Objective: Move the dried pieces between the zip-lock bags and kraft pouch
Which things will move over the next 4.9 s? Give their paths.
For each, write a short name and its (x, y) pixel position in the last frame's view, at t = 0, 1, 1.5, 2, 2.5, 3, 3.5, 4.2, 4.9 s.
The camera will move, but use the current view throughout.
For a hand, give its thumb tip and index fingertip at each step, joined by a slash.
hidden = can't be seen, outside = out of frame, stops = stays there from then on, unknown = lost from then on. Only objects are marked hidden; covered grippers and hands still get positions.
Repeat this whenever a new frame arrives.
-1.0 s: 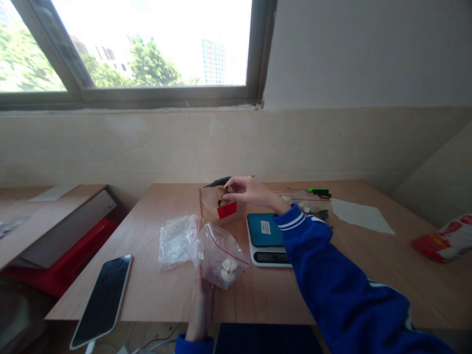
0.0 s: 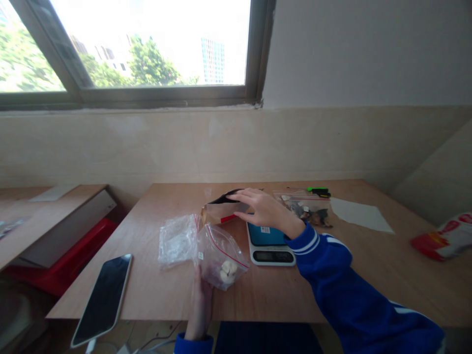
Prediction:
clear zip-lock bag with red seal: (221, 257) (219, 260) (218, 272) (218, 273) (217, 270) (217, 271) (176, 234) (182, 235) (185, 241)
clear zip-lock bag with red seal: (316, 215) (316, 215) (316, 215) (316, 215) (316, 215) (316, 215) (316, 215) (314, 213) (324, 226)
round white dried slices: (229, 271) (227, 276) (224, 283) (221, 293) (237, 175) hidden hidden hidden hidden
left hand: (198, 263)/(205, 250) (197, 266)/(207, 252) (199, 266)/(214, 255) (199, 266)/(213, 253) (192, 266)/(194, 252) (191, 267)/(194, 253) (160, 231)/(157, 222) (196, 240)/(193, 232) (223, 239)/(228, 242)
right hand: (236, 211)/(227, 200) (231, 263)/(228, 270) unknown

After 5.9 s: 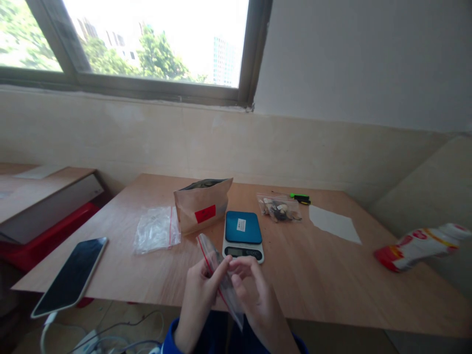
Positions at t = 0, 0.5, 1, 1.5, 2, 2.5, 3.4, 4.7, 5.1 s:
clear zip-lock bag with red seal: (221, 277) (227, 267) (223, 266) (253, 266) (228, 262) (208, 260) (199, 254) (199, 260) (200, 261)
tan dried slices: hidden hidden hidden hidden hidden (215, 244) (213, 240) (212, 184) hidden
round brown dried pieces: hidden hidden hidden hidden hidden hidden (198, 272) (198, 280) (198, 281)
left hand: (232, 257)/(222, 275) (228, 266)/(230, 265) (229, 263)/(225, 279) (228, 274)/(226, 293) (211, 258)/(213, 248) unknown
right hand: (234, 277)/(230, 269) (229, 275)/(228, 264) (231, 270)/(231, 278) (279, 246)/(278, 252) (250, 251)/(257, 250) (212, 256)/(208, 238) (213, 242)/(211, 232) (210, 186)/(210, 181) (214, 188)/(209, 187)

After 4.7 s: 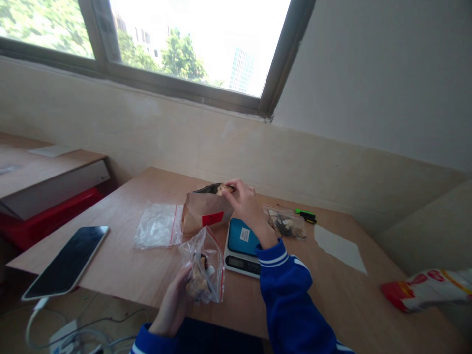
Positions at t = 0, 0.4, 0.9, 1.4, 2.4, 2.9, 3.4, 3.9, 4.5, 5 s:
clear zip-lock bag with red seal: (203, 266) (203, 267) (203, 268) (203, 268) (202, 263) (202, 259) (196, 258) (192, 261) (197, 263) (198, 262)
dark and tan dried pieces: hidden hidden hidden hidden hidden (220, 252) (226, 201) (220, 190) hidden hidden
round brown dried pieces: (195, 286) (196, 288) (196, 289) (195, 288) (197, 285) (197, 284) (187, 281) (182, 282) (186, 285) (193, 281)
left hand: (194, 266)/(202, 259) (194, 266)/(202, 258) (194, 267)/(203, 259) (193, 267)/(202, 258) (193, 256)/(192, 244) (187, 256)/(193, 242) (175, 256)/(184, 243) (170, 257)/(180, 244) (174, 258)/(189, 247) (182, 257)/(195, 247)
right hand: (223, 191)/(223, 186) (228, 193)/(222, 191) (224, 197)/(217, 193) (227, 195)/(223, 193) (203, 278)/(195, 265) (214, 268)/(214, 253) (227, 209)/(234, 199) (222, 196)/(223, 192) (216, 207)/(211, 200) (205, 268)/(202, 262)

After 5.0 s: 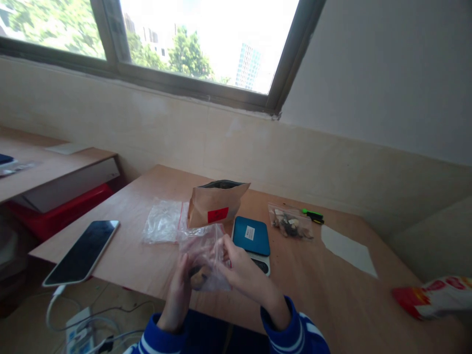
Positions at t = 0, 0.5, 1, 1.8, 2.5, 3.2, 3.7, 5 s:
clear zip-lock bag with red seal: (204, 258) (203, 258) (192, 267) (175, 251) (171, 222) stops
clear zip-lock bag with red seal: (291, 222) (291, 222) (291, 222) (291, 222) (291, 222) (296, 223) (298, 223) (244, 290)
round brown dried pieces: (199, 276) (207, 269) (241, 180) hidden hidden hidden hidden hidden
left hand: (189, 253)/(201, 243) (188, 249)/(193, 244) (178, 249)/(183, 252) (153, 241)/(162, 235) (156, 210)/(141, 199) (164, 224)/(167, 212) (158, 257)/(165, 253) (203, 256)/(210, 277)
right hand: (211, 264)/(208, 258) (209, 286)/(205, 270) (239, 186)/(238, 176) (237, 209)/(238, 191) (276, 272)/(269, 266) (281, 234)/(285, 229) (294, 233)/(291, 226) (240, 289)/(232, 287)

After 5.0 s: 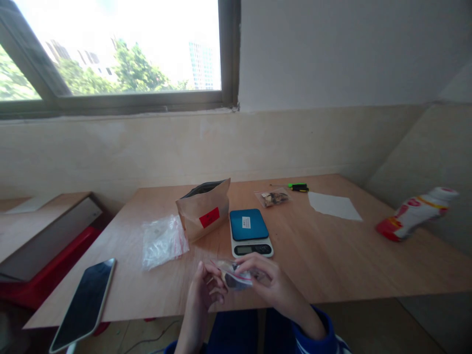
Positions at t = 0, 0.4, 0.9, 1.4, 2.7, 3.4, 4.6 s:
clear zip-lock bag with red seal: (235, 274) (219, 285) (204, 284) (200, 282) (218, 278) (203, 277) (184, 277)
pale dried slice: hidden hidden hidden hidden (224, 283) (211, 294) hidden
left hand: (204, 260)/(218, 277) (212, 273)/(210, 291) (202, 269)/(202, 285) (213, 278)/(212, 293) (207, 277)/(212, 266) (194, 276)/(201, 268) (163, 274)/(176, 267)
right hand: (245, 276)/(237, 278) (237, 285)/(229, 299) (240, 284)/(222, 279) (215, 281)/(213, 289) (241, 250)/(243, 243) (219, 279)/(215, 274) (210, 198)/(207, 197)

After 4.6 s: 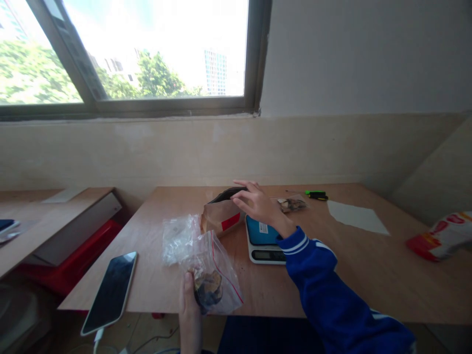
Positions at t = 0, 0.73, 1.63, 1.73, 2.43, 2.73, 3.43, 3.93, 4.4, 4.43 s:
clear zip-lock bag with red seal: (214, 275) (222, 272) (219, 255) (220, 254) (219, 257) (220, 258) (214, 261) (212, 255) stops
brown dried slices: (211, 284) (219, 280) (222, 264) (224, 262) (223, 265) (227, 266) (238, 260) (234, 247) (235, 239) (235, 239)
left hand: (187, 272)/(196, 266) (194, 268)/(205, 262) (200, 261)/(204, 250) (202, 262)/(206, 250) (202, 264)/(210, 251) (202, 267)/(209, 252) (192, 269)/(203, 255) (190, 264)/(206, 253) unknown
right hand: (234, 200)/(230, 199) (233, 214)/(224, 214) (227, 248)/(228, 247) (229, 248)/(228, 249) (225, 263)/(225, 258) (223, 267)/(220, 263) (229, 277)/(227, 268) (230, 259)/(227, 256) (230, 252)/(229, 245) (230, 251)/(230, 245)

